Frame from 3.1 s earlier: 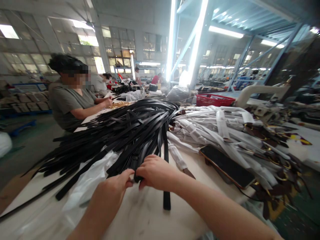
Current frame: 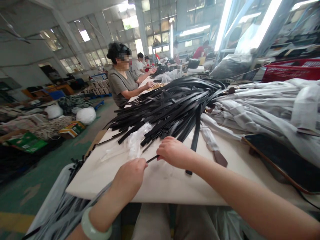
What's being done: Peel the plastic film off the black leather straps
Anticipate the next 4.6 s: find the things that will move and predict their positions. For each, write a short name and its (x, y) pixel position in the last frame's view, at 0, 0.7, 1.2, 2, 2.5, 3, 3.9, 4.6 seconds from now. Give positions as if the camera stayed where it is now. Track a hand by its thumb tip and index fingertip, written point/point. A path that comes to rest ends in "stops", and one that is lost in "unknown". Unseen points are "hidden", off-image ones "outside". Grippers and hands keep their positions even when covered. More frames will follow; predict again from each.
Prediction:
black leather strap: (151, 159) (145, 153) (145, 162) (141, 153) (93, 156) hidden hidden hidden
clear plastic film sleeve: (101, 194) (108, 212) (117, 211) (114, 220) (91, 223) hidden hidden hidden
left hand: (142, 165)/(143, 171) (136, 162)/(139, 166) (137, 148)/(145, 153) (128, 167)/(134, 159) (100, 168)/(106, 157) unknown
right hand: (158, 160)/(163, 158) (160, 156)/(166, 156) (157, 157)/(161, 160) (165, 143)/(162, 142) (164, 145)/(157, 138) (158, 151)/(155, 151) (168, 143)/(166, 146) (189, 114)/(181, 132)

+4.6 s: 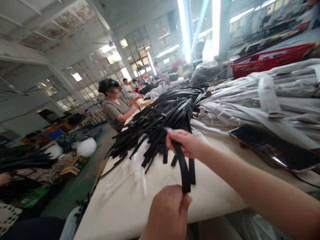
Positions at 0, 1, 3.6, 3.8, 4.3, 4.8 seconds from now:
black leather strap: (183, 167) (161, 165) (181, 148) (171, 137) (182, 126) (177, 129)
clear plastic film sleeve: hidden (148, 208) (144, 162) (152, 168) (152, 181) (156, 190)
left hand: (185, 198)/(187, 203) (147, 183)/(144, 191) (143, 145)/(142, 151) (154, 149)/(152, 154) (160, 152)/(158, 153) (163, 154)/(161, 154)
right hand: (170, 130)/(170, 146) (153, 177)/(157, 192) (173, 123)/(172, 133) (172, 123)/(171, 133) (166, 131)/(168, 131) (163, 134)/(166, 138)

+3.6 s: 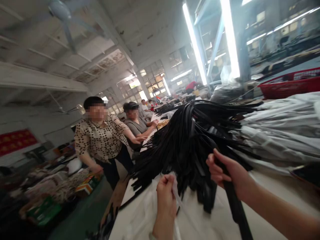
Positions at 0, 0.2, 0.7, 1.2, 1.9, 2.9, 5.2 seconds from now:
black leather strap: (230, 189) (210, 169) (224, 158) (217, 161) (211, 176) (208, 190) (219, 224)
clear plastic film sleeve: (178, 199) (191, 210) (193, 231) outside outside (195, 214) outside
left hand: (176, 175)/(173, 182) (190, 184)/(187, 188) (197, 188)/(194, 187) (201, 191)/(198, 190) (203, 188)/(205, 199) (202, 189)/(204, 203) outside
right hand: (212, 152)/(212, 164) (210, 152)/(209, 164) (204, 162)/(204, 161) (201, 165)/(203, 170) (204, 159)/(204, 169) (198, 175)/(202, 189) (223, 139)/(224, 148)

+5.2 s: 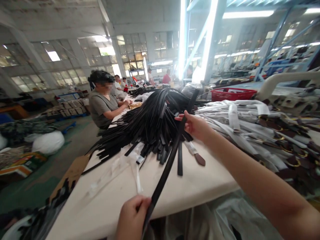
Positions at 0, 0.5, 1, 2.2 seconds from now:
black leather strap: (169, 165) (171, 180) (174, 192) (176, 194)
clear plastic film sleeve: (146, 221) (158, 222) (162, 227) (163, 220)
left hand: (152, 196)/(149, 216) (167, 190)/(167, 209) (168, 199)/(166, 219) (164, 200)/(163, 217)
right hand: (183, 115)/(182, 122) (164, 186)/(168, 195) (173, 196)/(178, 212) (163, 194)/(162, 191)

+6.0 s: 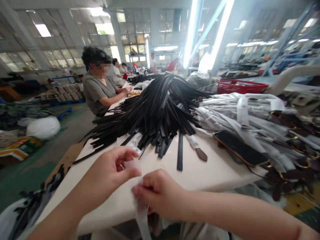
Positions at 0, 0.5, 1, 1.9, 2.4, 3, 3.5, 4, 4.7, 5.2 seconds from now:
clear plastic film sleeve: (141, 213) (145, 135) (141, 139) (135, 145) (135, 159) (149, 154) (148, 152) (150, 153) (158, 153) hidden
black leather strap: hidden hidden hidden (160, 108) (162, 127) (173, 119) (174, 118) (174, 119) (163, 128) (157, 134)
left hand: (139, 178)/(138, 169) (152, 136)/(147, 143) unknown
right hand: (131, 193)/(143, 207) (158, 127)/(160, 130) (148, 103)/(151, 105) (152, 115)/(153, 117) (155, 145)/(163, 155) (158, 134)/(160, 140) (159, 132)/(159, 139) (157, 134)/(157, 140) (159, 127)/(158, 135) (165, 146)/(158, 152)

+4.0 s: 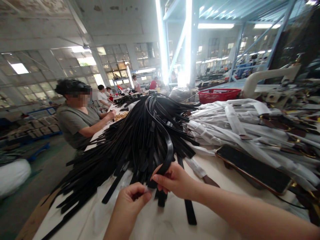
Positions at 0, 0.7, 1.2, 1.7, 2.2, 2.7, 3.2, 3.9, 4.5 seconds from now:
clear plastic film sleeve: (146, 213) (158, 210) hidden hidden (156, 239) outside outside outside outside
black leather strap: (170, 149) (158, 163) (152, 182) (174, 156) (166, 182) (171, 187) (167, 193) (167, 195) (162, 203)
left hand: (153, 191)/(151, 197) (160, 190)/(161, 198) (168, 207)/(164, 215) unknown
right hand: (152, 179)/(154, 186) (152, 166)/(153, 173) (167, 223)/(157, 229) (168, 162)/(161, 169) (158, 192)/(151, 186) (166, 160)/(161, 170) (159, 174)/(153, 190) unknown

